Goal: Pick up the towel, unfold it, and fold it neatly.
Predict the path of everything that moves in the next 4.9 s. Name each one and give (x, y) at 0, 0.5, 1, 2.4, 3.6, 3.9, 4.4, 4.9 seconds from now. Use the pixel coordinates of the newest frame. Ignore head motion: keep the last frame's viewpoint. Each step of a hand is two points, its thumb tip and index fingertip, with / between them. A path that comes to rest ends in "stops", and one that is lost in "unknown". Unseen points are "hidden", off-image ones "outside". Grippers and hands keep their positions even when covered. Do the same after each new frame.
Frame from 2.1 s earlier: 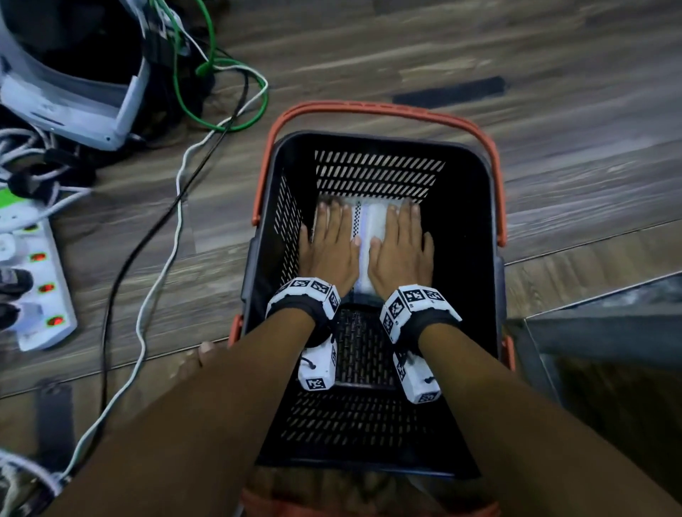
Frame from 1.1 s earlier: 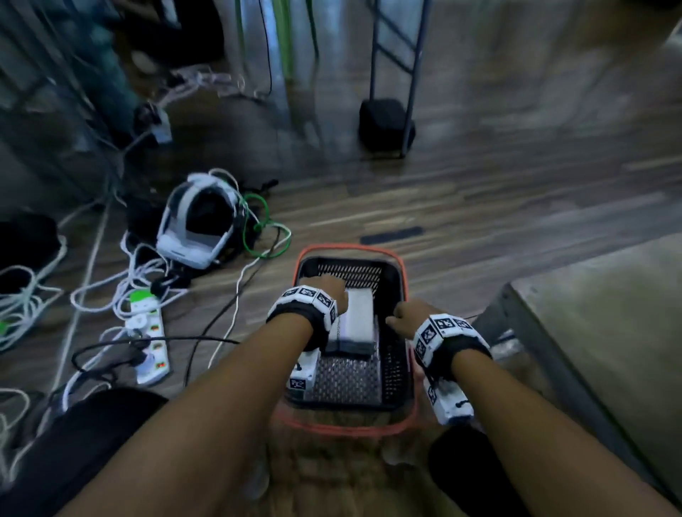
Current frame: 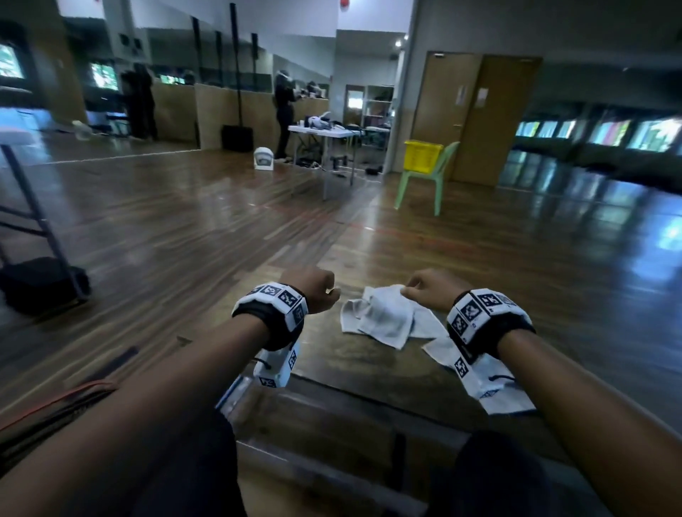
white towel with checkered stripe: (386, 314) (386, 314) (386, 314) (378, 328) (417, 238) (447, 148) (421, 188) (413, 189)
left hand: (340, 290)/(327, 289) (369, 334)/(360, 334) (385, 353)/(388, 339) (359, 368)/(352, 362) (339, 111)/(342, 110) outside (320, 8)/(324, 9) outside
right hand: (401, 290)/(408, 295) (411, 343)/(416, 348) (404, 355)/(399, 343) (370, 380)/(371, 370) (562, 159)/(571, 158) outside (598, 34)/(611, 35) (566, 30)/(568, 35)

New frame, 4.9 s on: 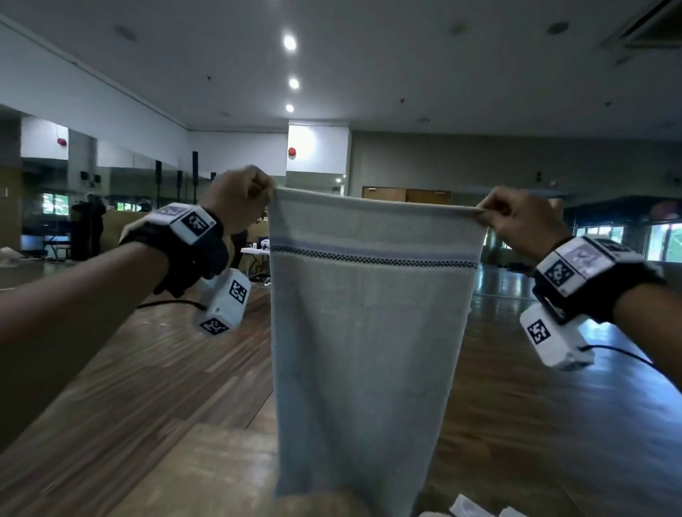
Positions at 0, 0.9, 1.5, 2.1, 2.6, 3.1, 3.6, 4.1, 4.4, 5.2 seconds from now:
white towel with checkered stripe: (364, 346) (353, 441) outside outside outside outside outside outside outside outside
left hand: (269, 188)/(270, 188) (265, 315)/(272, 312) outside outside outside outside outside outside outside (261, 472)/(261, 473)
right hand: (474, 214)/(478, 218) (443, 327)/(440, 326) outside outside outside outside outside outside outside (482, 501)/(474, 501)

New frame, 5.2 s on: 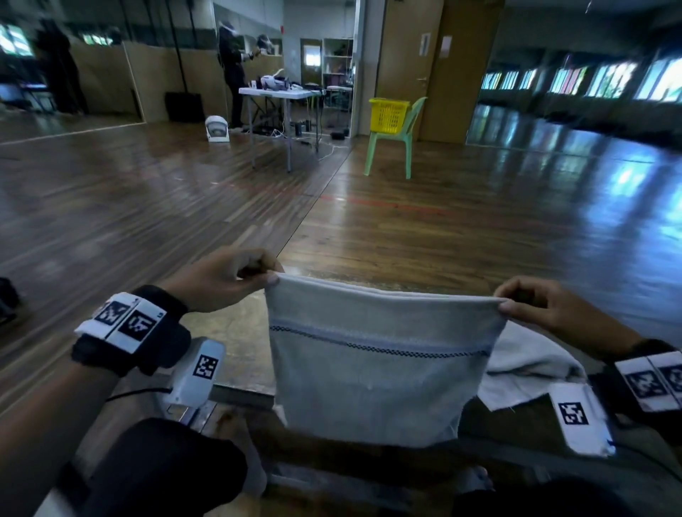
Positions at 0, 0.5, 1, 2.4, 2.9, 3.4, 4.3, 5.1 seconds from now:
white towel with checkered stripe: (378, 360) (361, 245) (350, 375) (349, 362) (352, 284) (358, 338) (348, 354) (334, 351)
left hand: (278, 277)/(278, 281) (260, 188)/(265, 189) (266, 355)/(271, 355) (287, 324)/(288, 322) (278, 273)/(280, 265) (283, 355)/(291, 346) (287, 358)/(275, 367) (287, 353)/(273, 350)
right hand: (503, 306)/(494, 307) (469, 211)/(465, 206) (439, 381)/(436, 377) (412, 332)/(406, 330) (425, 290)/(420, 281) (437, 370)/(427, 363) (367, 323)/(358, 331) (302, 305)/(300, 303)

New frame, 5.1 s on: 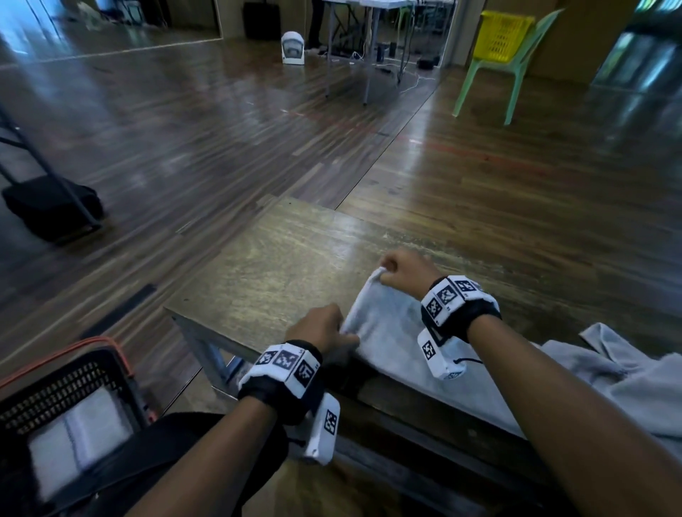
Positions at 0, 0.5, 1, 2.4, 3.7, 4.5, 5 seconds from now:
white towel with checkered stripe: (416, 346) (438, 349) (431, 349) (447, 379) (471, 400) (479, 393) (472, 393)
left hand: (356, 338)/(339, 330) (407, 345)/(409, 331) (450, 409)/(455, 392) (432, 351)/(433, 339) (433, 335)/(437, 335) (481, 381)/(466, 341) (431, 340)/(413, 340)
right hand: (380, 277)/(378, 274) (454, 276)/(451, 290) (480, 325)/(480, 322) (510, 399)/(493, 400) (516, 361)/(510, 361) (494, 380)/(501, 351) (551, 375)/(536, 380)

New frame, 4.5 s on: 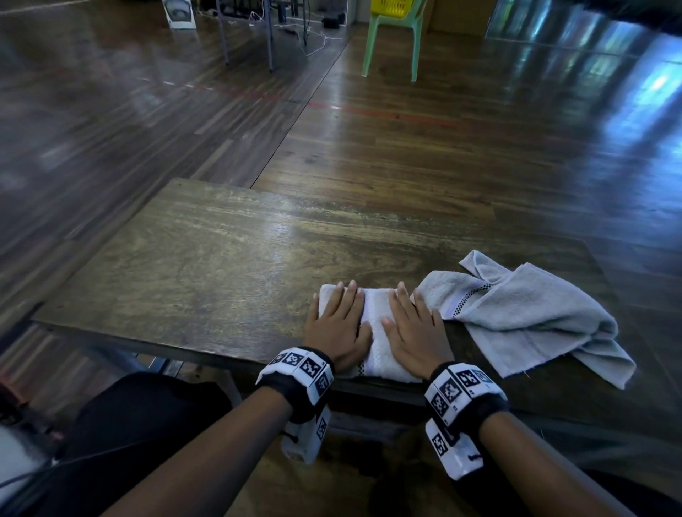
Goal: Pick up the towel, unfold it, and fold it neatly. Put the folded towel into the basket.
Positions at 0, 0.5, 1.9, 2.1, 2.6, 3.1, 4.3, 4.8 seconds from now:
white towel with checkered stripe: (375, 330) (369, 333) (387, 322) (389, 296) (98, 268) outside outside outside
left hand: (370, 319)/(359, 288) (323, 293)/(311, 297) (329, 304)/(335, 303) (301, 265)/(311, 268) outside unknown
right hand: (384, 317)/(391, 291) (427, 301)/(420, 309) (457, 315)/(441, 310) (494, 281)/(470, 281) (212, 193)/(197, 212) outside outside outside

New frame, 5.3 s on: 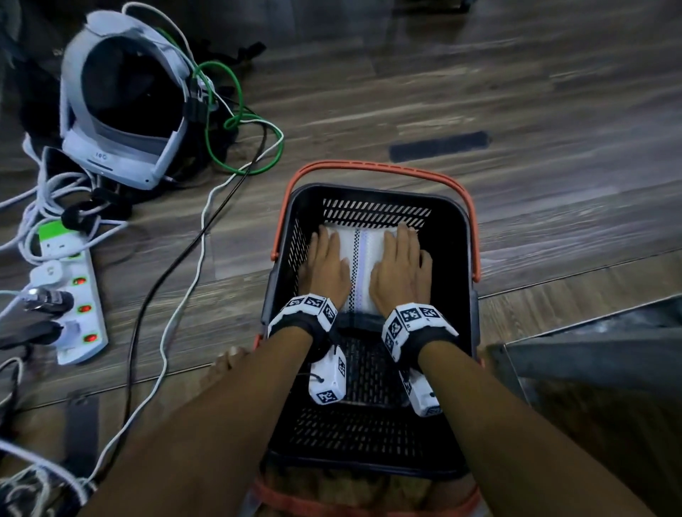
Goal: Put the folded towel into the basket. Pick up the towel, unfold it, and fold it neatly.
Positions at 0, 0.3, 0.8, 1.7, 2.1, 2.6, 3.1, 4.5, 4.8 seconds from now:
left hand: (342, 256)/(331, 227) (348, 262)/(340, 233) (351, 277)/(333, 275) unknown
right hand: (382, 265)/(391, 232) (377, 268)/(398, 240) (384, 295)/(396, 290) unknown

